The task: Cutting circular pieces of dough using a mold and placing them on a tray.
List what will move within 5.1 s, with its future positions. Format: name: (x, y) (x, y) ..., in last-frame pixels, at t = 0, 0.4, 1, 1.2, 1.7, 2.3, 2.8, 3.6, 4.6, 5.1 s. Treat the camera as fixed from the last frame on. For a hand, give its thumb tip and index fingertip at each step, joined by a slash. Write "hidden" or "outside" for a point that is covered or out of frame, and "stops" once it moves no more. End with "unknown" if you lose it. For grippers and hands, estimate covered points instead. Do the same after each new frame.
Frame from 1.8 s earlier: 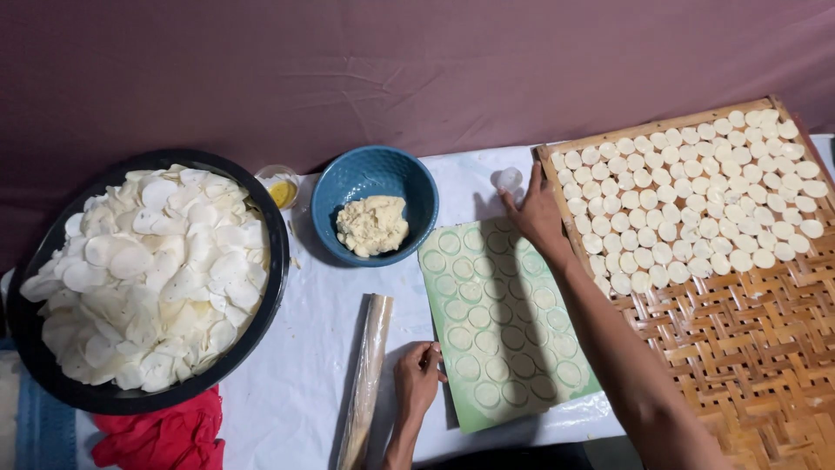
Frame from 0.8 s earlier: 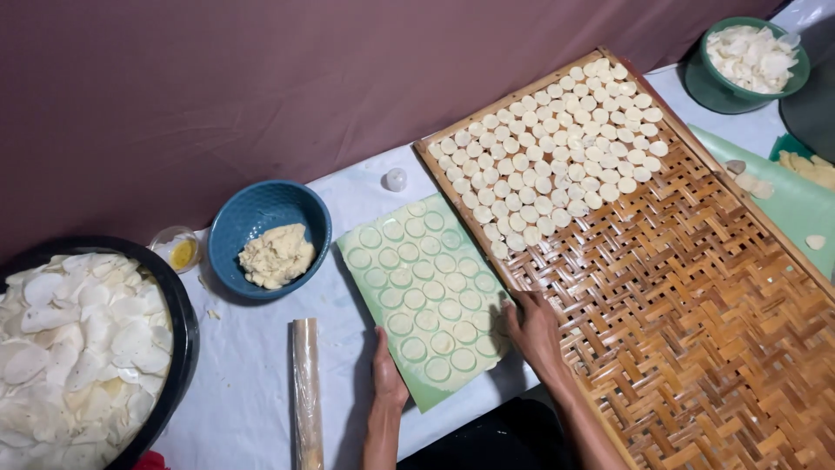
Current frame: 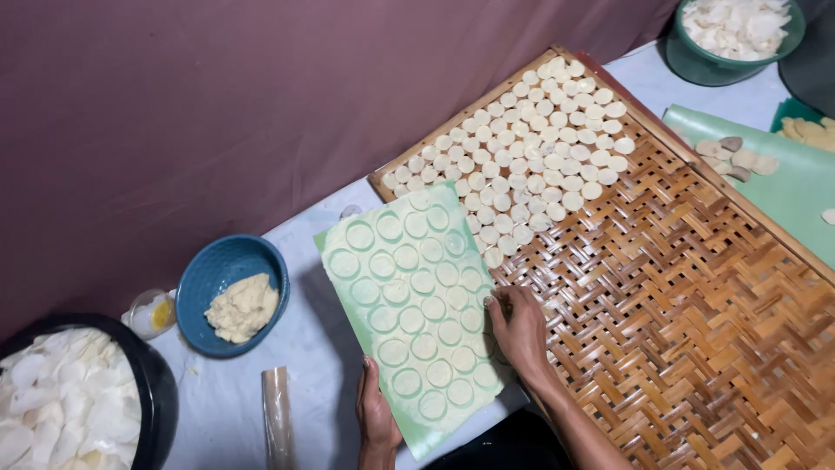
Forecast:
green plastic sheet with cut dough: (415, 313) (448, 285) (474, 263) (477, 256) (490, 243) (496, 242) (499, 241) (491, 238) (498, 238) (497, 249)
round dough piece: (492, 311) (524, 266) (602, 131) (607, 121) (604, 133) (601, 134) (609, 128) (612, 120) stops
round dough piece: hidden hidden hidden hidden hidden hidden hidden (552, 206) (574, 157) (595, 94)
left hand: (367, 363)/(391, 342) (394, 319)/(417, 304) (414, 282)/(428, 281) (419, 276)/(430, 270) (431, 261)/(447, 257) (436, 257)/(449, 256) (439, 257)/(448, 257) (440, 256)/(452, 252) (439, 255)/(451, 250) (438, 268)/(451, 266)
right hand: (490, 302)/(498, 296) (533, 275)/(542, 257) (596, 140)/(597, 136) (606, 135)/(613, 122) (611, 137)/(619, 136) (606, 137)/(601, 141) (617, 136)/(622, 128) (546, 216)/(548, 213) (576, 171)/(576, 162) (596, 98)/(600, 96)

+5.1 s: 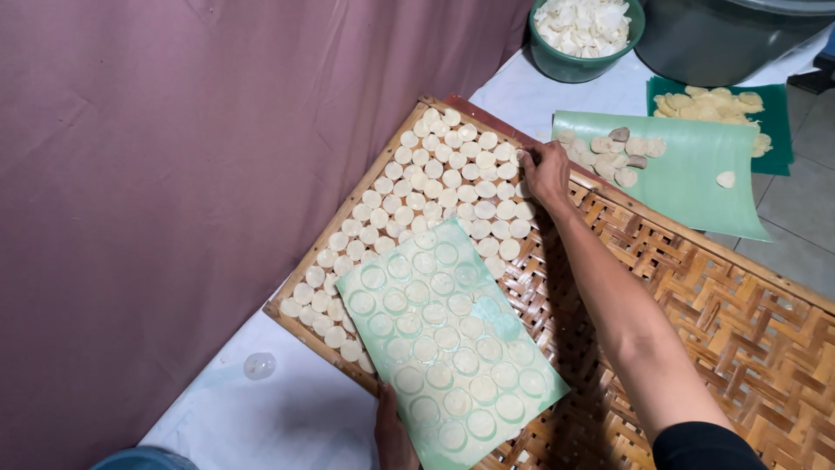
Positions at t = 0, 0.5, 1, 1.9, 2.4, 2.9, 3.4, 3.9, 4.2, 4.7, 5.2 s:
round dough piece: hidden hidden (474, 311) (508, 206) (529, 166) (520, 167) stops
round dough piece: hidden hidden hidden hidden hidden hidden (475, 326) (516, 218) (529, 221) (534, 170) (534, 159)
right hand: (523, 154)/(527, 150) (519, 150)/(533, 134) (471, 314)/(479, 303) (515, 205)/(513, 200) (533, 166)/(536, 162) (501, 266)/(500, 266) (480, 324)/(484, 321) (520, 215)/(520, 209) (526, 224)/(526, 219) (539, 167)/(542, 165) (543, 153)/(545, 146)

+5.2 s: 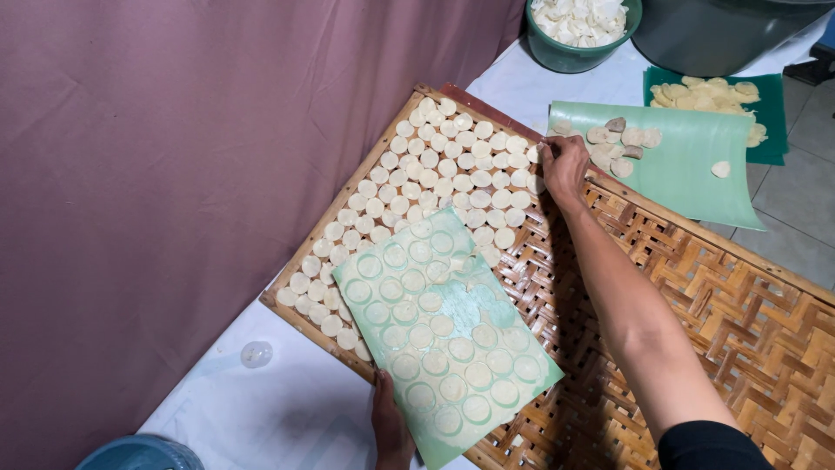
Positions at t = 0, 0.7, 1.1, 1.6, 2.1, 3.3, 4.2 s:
green plastic sheet with cut dough: (444, 337) (442, 332) (444, 336) (445, 334) (442, 332) (446, 332) (460, 339)
round dough piece: hidden hidden (435, 300) (440, 291) (464, 300) (559, 163) (559, 163)
left hand: (382, 375)/(397, 357) (383, 371)/(397, 352) (383, 375)/(398, 355) (384, 372)/(399, 356) (383, 373)/(398, 354) (386, 373)/(396, 354) (394, 373)/(414, 355)
right hand: (545, 147)/(547, 140) (452, 295)/(452, 292) (437, 303)/(439, 296) (444, 300)/(446, 287) (473, 303)/(459, 298) (554, 203)/(562, 180) (478, 329)/(479, 324)

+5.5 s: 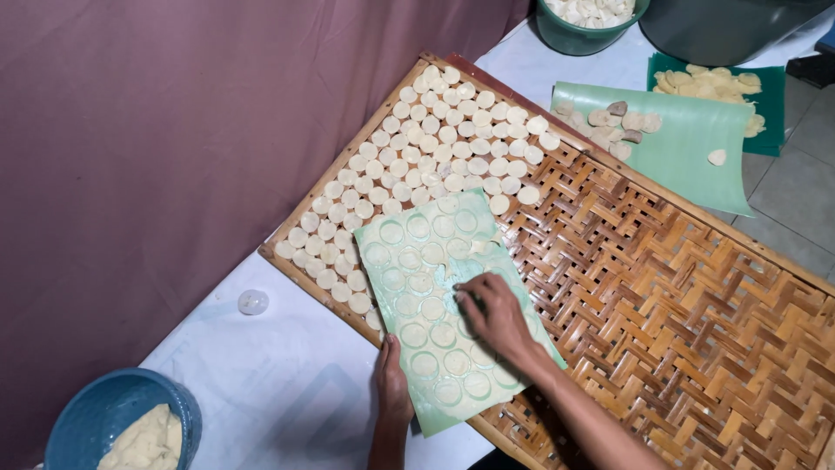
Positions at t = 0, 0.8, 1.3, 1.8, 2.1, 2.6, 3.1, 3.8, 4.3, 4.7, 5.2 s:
round dough piece: hidden (478, 267) (533, 182) stops
round dough piece: hidden hidden hidden hidden hidden (459, 249) (464, 247) (548, 170) stops
right hand: (459, 295)/(457, 294) (478, 268)/(476, 260) (537, 180)/(535, 178) (531, 188)/(550, 167) (471, 252)/(472, 241) (457, 258)/(462, 251) (466, 249)/(466, 244) (561, 167)/(562, 168) (557, 169)/(565, 161) (558, 170)/(572, 160) (440, 256)/(439, 245)

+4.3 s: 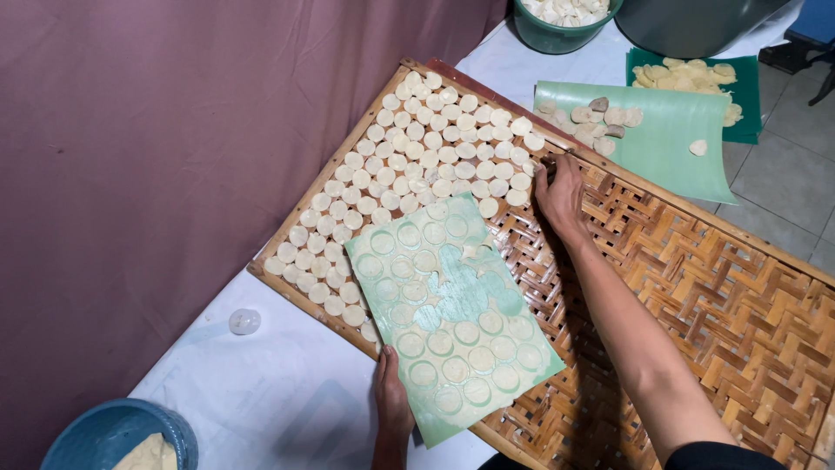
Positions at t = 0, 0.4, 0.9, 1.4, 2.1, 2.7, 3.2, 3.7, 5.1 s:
round dough piece: hidden hidden (426, 261) (428, 261) (516, 188) (546, 151) stops
round dough piece: hidden hidden hidden hidden hidden hidden hidden (462, 224) (508, 210)
right hand: (541, 166)/(549, 159) (542, 168)/(555, 157) (429, 264)/(428, 253) (429, 263)/(430, 255) (518, 186)/(517, 180) (554, 150)/(560, 142) (490, 220)/(489, 216) (460, 226)/(466, 225) (505, 215)/(505, 208)

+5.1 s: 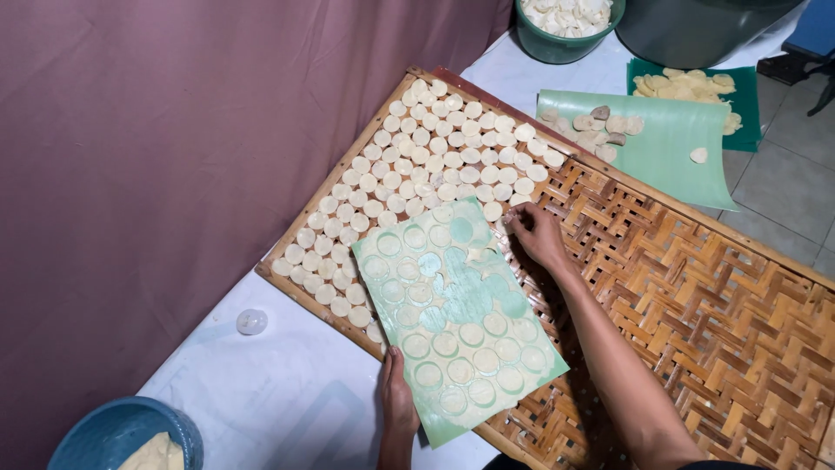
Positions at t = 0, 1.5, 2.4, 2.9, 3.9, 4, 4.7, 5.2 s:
green plastic sheet with cut dough: (455, 319) (455, 323) (458, 323) (458, 323) (458, 322) (459, 323) (413, 355) (422, 361)
round dough piece: hidden hidden (441, 238) (439, 240) (490, 221) (507, 224) (493, 243) (493, 239)
left hand: (393, 350)/(404, 340) (394, 352)/(400, 342) (395, 352)/(404, 340) (394, 351)/(404, 338) (393, 351)/(406, 338) (393, 352)/(405, 338) (348, 409)/(361, 393) (356, 409)/(372, 389)
right hand: (508, 223)/(508, 216) (521, 205)/(526, 203) (445, 249)/(444, 242) (442, 246)/(442, 238) (505, 216)/(493, 225) (523, 220)/(514, 242) (496, 242)/(498, 238) (494, 235)/(502, 235)

